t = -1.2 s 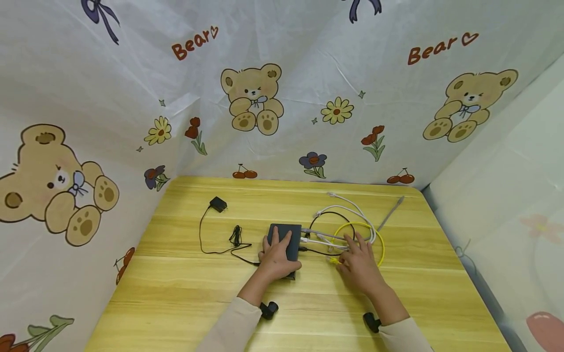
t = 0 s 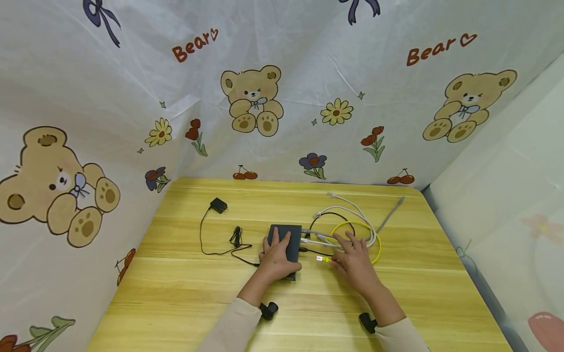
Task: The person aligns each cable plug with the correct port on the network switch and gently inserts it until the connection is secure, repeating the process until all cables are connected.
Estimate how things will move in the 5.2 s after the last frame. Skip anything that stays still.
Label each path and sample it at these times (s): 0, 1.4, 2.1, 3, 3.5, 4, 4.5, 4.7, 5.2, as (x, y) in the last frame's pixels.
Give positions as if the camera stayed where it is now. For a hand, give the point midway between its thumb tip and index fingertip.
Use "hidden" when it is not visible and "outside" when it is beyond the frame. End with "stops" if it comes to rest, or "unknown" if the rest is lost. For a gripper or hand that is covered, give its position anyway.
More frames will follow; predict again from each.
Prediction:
yellow network cable: (379, 241) (374, 242) (370, 242) (372, 243) (373, 243) (371, 241) (343, 219) stops
right hand: (335, 265) (318, 264) (314, 264) (312, 264) (311, 263) (315, 262) (333, 264) (343, 258) (346, 251)

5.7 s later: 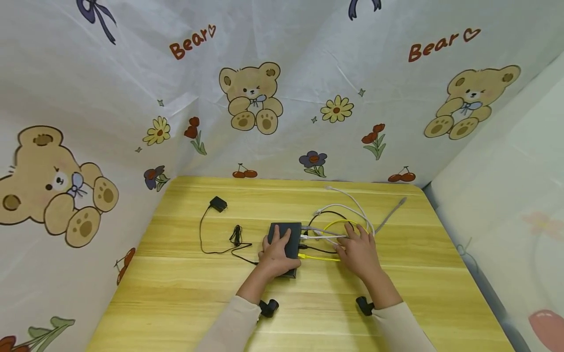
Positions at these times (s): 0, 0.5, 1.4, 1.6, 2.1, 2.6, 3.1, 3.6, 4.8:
white network cable: (369, 224) (364, 219) (364, 222) (364, 225) (366, 230) (366, 231) (365, 233) (366, 239) (365, 241)
right hand: (340, 245) (333, 246) (340, 252) (341, 254) (342, 264) (339, 269) (337, 273) (330, 277) (327, 283)

